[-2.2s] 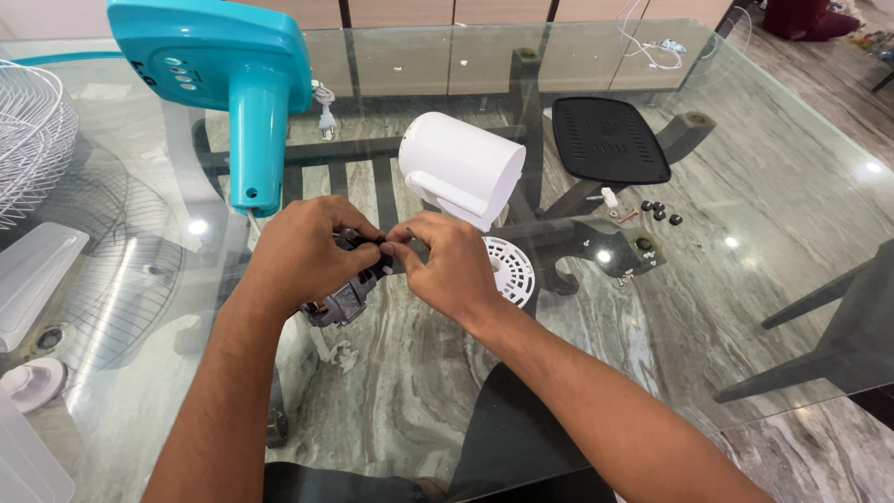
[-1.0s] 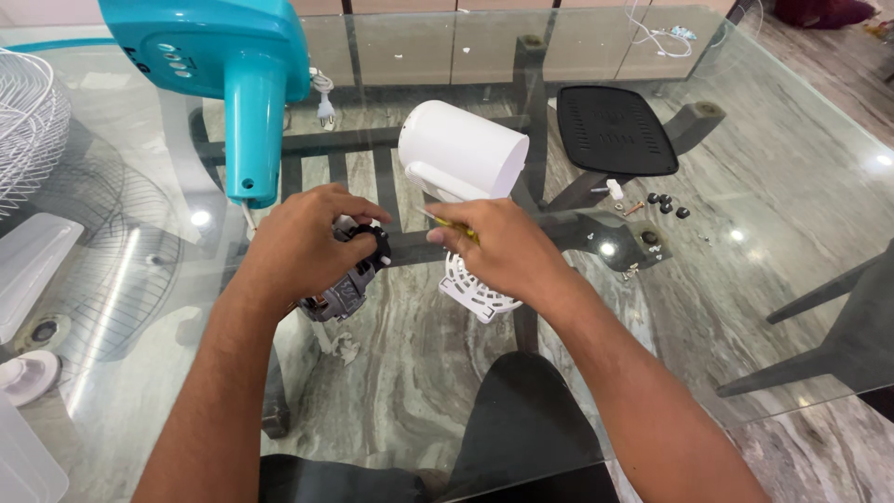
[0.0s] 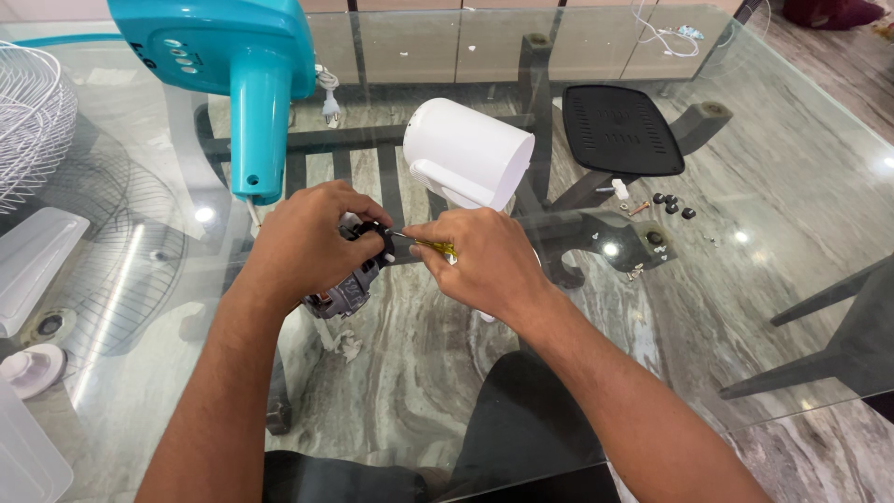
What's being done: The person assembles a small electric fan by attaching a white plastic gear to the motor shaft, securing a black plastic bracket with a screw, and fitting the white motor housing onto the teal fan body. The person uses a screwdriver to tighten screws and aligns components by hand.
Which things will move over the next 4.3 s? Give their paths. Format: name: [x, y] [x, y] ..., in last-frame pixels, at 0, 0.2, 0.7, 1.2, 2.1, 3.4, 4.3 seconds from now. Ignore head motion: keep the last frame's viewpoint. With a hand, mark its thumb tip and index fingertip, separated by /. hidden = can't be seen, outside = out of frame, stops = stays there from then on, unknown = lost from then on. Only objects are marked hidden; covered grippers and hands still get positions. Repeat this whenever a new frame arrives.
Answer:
right hand: [417, 253]/[407, 236] [416, 254]/[405, 234] [417, 253]/[430, 241] [417, 254]/[428, 243] [417, 253]/[427, 243] [413, 243]/[417, 237] [417, 250]/[421, 238]

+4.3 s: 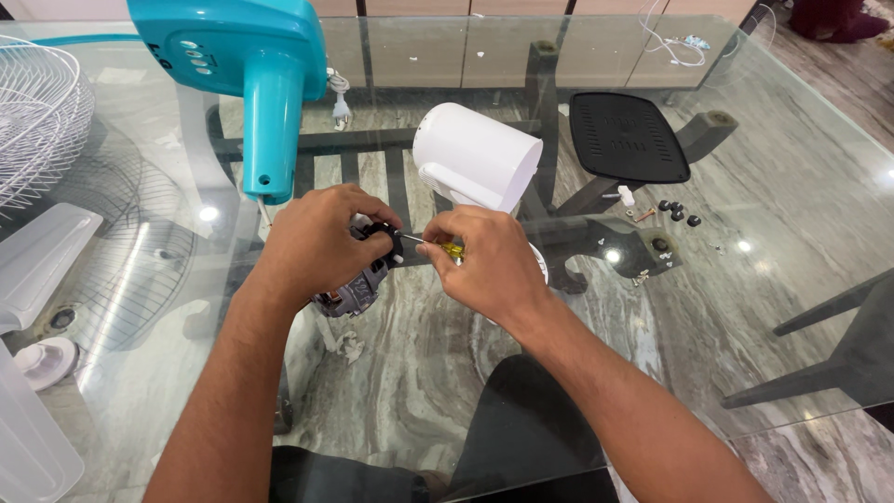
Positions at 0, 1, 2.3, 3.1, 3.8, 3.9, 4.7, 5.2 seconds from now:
grey metal fan motor with black gearbox: [356, 282] [356, 283] [355, 276] [372, 246] [356, 249] [357, 249] [362, 249] [352, 254]
yellow-handled screwdriver: [441, 247] [437, 248] [432, 247] [429, 248] [416, 254] [413, 254] [409, 248] [422, 252]
left hand: [384, 245]/[393, 227] [384, 245]/[393, 227] [379, 213]/[379, 203] [410, 256]/[373, 210] [376, 243]/[372, 230] [376, 243]/[372, 228] [381, 238]/[373, 217] [386, 285]/[352, 232]
right hand: [423, 252]/[427, 240] [423, 258]/[424, 239] [419, 259]/[420, 236] [413, 259]/[415, 239] [407, 253]/[407, 248] [403, 258]/[408, 248] [407, 251]/[406, 257] [402, 241]/[406, 243]

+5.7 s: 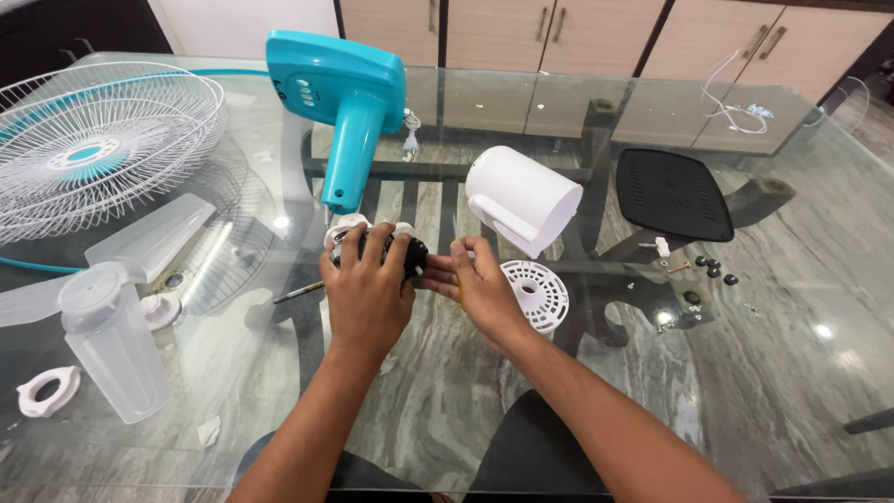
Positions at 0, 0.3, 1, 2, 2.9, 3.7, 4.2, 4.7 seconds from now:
grey metal fan motor with black gearbox: [391, 256] [392, 258] [390, 257] [390, 256] [392, 257] [371, 255] [361, 256] [373, 262]
yellow-handled screwdriver: [460, 284] [458, 265] [453, 270] [450, 266] [648, 236] [654, 218] [482, 261] [467, 265]
left hand: [405, 286]/[404, 236] [403, 283]/[407, 240] [403, 284]/[404, 240] [407, 280]/[406, 240] [401, 278]/[388, 229] [399, 265]/[333, 232] [396, 257]/[327, 226] [408, 261]/[339, 230]
right hand: [458, 245]/[445, 249] [441, 261]/[450, 257] [441, 269]/[444, 260] [441, 264]/[449, 271] [624, 258]/[639, 248] [626, 230]/[642, 230] [449, 258]/[447, 251] [438, 262]/[432, 264]

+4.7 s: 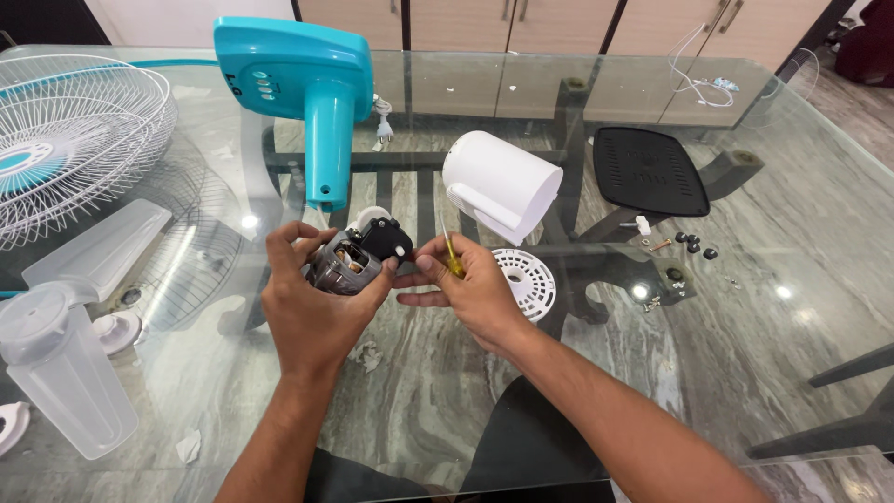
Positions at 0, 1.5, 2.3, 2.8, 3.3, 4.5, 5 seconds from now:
grey metal fan motor with black gearbox: [353, 261] [375, 255] [372, 249] [338, 283] [370, 275] [386, 276] [393, 268]
yellow-handled screwdriver: [453, 257] [474, 235] [471, 233] [463, 245] [454, 255] [457, 246] [463, 244]
left hand: [391, 258]/[313, 229] [392, 269]/[334, 245] [385, 267]/[336, 230] [359, 302]/[341, 276] [415, 288]/[375, 270] [388, 305]/[354, 295] [388, 309]/[357, 301]
right hand: [422, 256]/[416, 258] [442, 240]/[439, 242] [440, 240]/[434, 242] [426, 249]/[426, 253] [421, 262]/[422, 264] [422, 253]/[422, 256] [430, 249]/[427, 249]

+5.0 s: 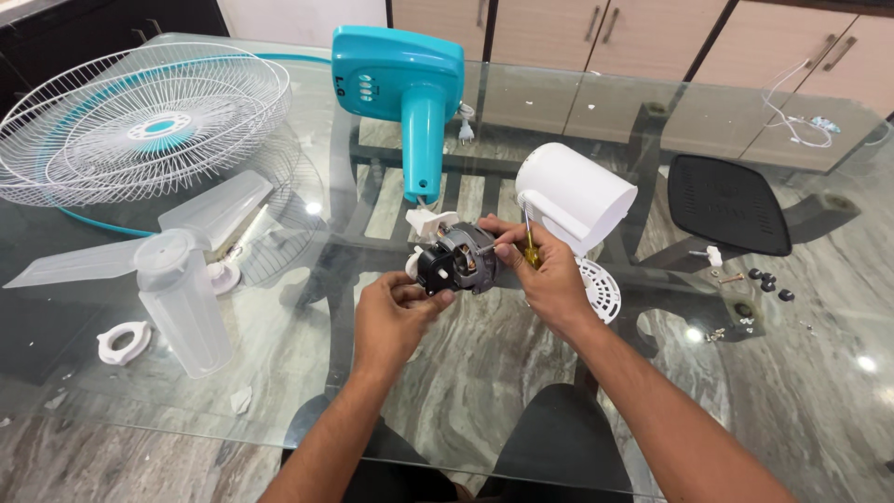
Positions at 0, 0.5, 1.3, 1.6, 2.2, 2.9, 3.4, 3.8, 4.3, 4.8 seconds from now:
yellow-handled screwdriver: [531, 246] [526, 250] [489, 283] [489, 283] [497, 262] [489, 263] [501, 261] [501, 277] [505, 280] [509, 284]
left hand: [450, 297]/[422, 285] [429, 296]/[407, 252] [461, 318]/[447, 272] [461, 319]/[447, 271] [457, 316]/[449, 273] [455, 314]/[449, 271] [451, 311]/[442, 272] stops
right hand: [499, 246]/[495, 246] [495, 251]/[496, 242] [467, 284]/[468, 268] [465, 286]/[466, 273] [458, 280]/[483, 260] [456, 278]/[471, 258] [475, 274]/[480, 250] [490, 289]/[486, 264] [495, 283]/[491, 273] [489, 283]/[490, 276]

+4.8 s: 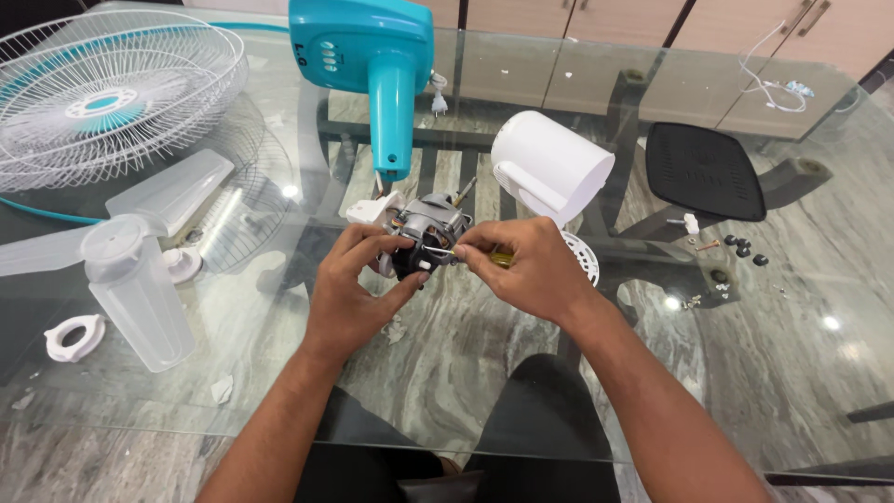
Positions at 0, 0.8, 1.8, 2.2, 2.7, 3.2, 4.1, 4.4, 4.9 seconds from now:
yellow-handled screwdriver: [482, 256] [484, 247] [469, 255] [465, 258] stops
left hand: [422, 280]/[409, 243] [424, 283]/[407, 244] [423, 279]/[390, 234] [422, 271]/[382, 233] [416, 266]/[376, 232] [418, 279]/[384, 236] [416, 269]/[377, 229] [423, 278]/[386, 236] [364, 243]/[359, 230]
right hand: [461, 255]/[462, 249] [456, 253]/[464, 243] [446, 259]/[455, 253] [441, 262]/[452, 253] stops

